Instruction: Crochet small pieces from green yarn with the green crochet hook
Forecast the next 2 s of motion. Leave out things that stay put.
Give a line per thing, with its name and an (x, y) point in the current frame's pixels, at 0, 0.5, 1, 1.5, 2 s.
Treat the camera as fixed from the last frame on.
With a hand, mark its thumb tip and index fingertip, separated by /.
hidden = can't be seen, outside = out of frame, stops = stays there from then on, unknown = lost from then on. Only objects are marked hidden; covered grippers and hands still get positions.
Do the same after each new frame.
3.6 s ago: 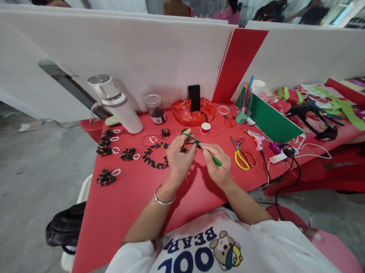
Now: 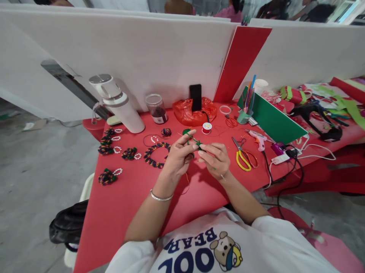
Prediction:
green crochet hook: hidden (229, 164) (227, 152) (223, 153) (222, 151)
small green crocheted piece: (198, 146) (203, 151) (203, 157) (203, 152) (203, 152)
left hand: (200, 147)/(197, 132) (202, 150)/(200, 136) (203, 154)/(205, 143) (205, 152)/(203, 138) (206, 152)/(204, 139)
right hand: (200, 158)/(200, 154) (211, 161)/(206, 157) (219, 151)/(213, 152) (214, 151)/(208, 149) (216, 147)/(211, 146)

